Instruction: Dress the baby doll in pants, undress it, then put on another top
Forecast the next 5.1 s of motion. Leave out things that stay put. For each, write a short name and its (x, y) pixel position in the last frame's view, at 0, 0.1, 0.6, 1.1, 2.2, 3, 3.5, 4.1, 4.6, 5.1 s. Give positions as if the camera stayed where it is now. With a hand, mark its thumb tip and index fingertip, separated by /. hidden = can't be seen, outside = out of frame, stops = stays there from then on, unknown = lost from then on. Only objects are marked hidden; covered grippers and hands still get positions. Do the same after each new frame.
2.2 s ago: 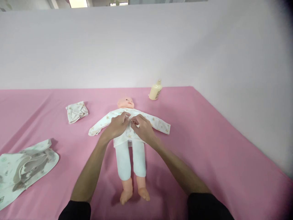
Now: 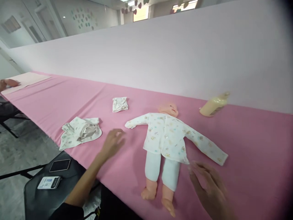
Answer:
white patterned baby pants: (120, 105) (120, 105) (120, 105) (122, 102) (164, 123) (179, 133) (176, 136) (178, 132) (191, 126) (193, 125)
left hand: (122, 138)/(124, 133) (104, 131)/(102, 125) (115, 115)/(114, 108) (120, 104)/(120, 105) (173, 103)/(165, 104) (198, 124)/(195, 111) (196, 121)/(190, 110) (189, 114)/(187, 117) (217, 128)/(207, 114) (165, 98)/(168, 101)
right hand: (191, 173)/(191, 165) (196, 176)/(196, 167) (193, 175)/(192, 168) (192, 175)/(189, 169) (185, 118)/(185, 118) (201, 112)/(206, 102) (199, 115)/(207, 122) (205, 121)/(203, 109) (196, 122)/(208, 125) outside

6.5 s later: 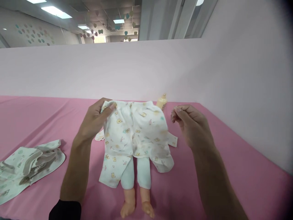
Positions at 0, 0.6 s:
white patterned baby pants: (134, 137) (130, 145)
left hand: (116, 105)/(115, 111) (131, 129)/(129, 127)
right hand: (176, 110)/(174, 115) (139, 131)/(143, 132)

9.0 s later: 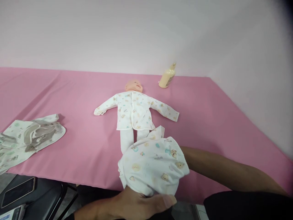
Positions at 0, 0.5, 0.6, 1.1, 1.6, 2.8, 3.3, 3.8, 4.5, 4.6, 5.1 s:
white patterned baby pants: (152, 165) (147, 167) (146, 170) (136, 174) (134, 195) (124, 201) (131, 187) (132, 182) (125, 183) (123, 183) (120, 172)
left hand: (166, 195)/(174, 187) (137, 164)/(148, 158) (138, 169)/(152, 168) (123, 183)/(125, 205) (115, 183)/(120, 195) (101, 175)/(116, 165) (109, 165)/(119, 155) (114, 157)/(120, 152) (115, 160)/(118, 151) (116, 160)/(119, 150) (121, 167)/(124, 156)

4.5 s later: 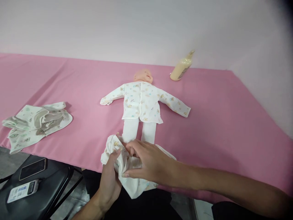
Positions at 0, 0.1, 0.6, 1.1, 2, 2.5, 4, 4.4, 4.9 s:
white patterned baby pants: (130, 171) (128, 171) (125, 161) (132, 159) (132, 158) (132, 157) (133, 154) (134, 156) (141, 156)
left hand: (121, 149)/(124, 141) (122, 149)/(124, 140) (127, 156)/(130, 146) (126, 156)/(129, 143) (123, 153)/(125, 139) (122, 159)/(127, 144) (120, 167)/(119, 150) (127, 172)/(121, 154) (131, 183)/(133, 167)
right hand: (125, 175)/(130, 157) (126, 173)/(129, 158) (132, 171)/(125, 161) (141, 157)/(134, 148) (136, 160)/(133, 159) (142, 154)/(138, 153) (144, 146)/(137, 143) (142, 149)/(137, 144) (155, 158)/(149, 144)

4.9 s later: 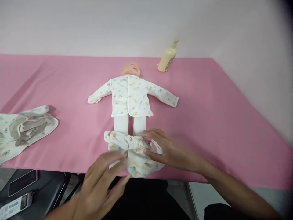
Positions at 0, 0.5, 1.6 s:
white patterned baby pants: (133, 153) (137, 158) (134, 143)
left hand: (122, 183)/(123, 166) (149, 146)/(144, 144) (140, 120)/(142, 112)
right hand: (146, 152)/(140, 139) (154, 161)/(150, 151) (155, 167)/(153, 171)

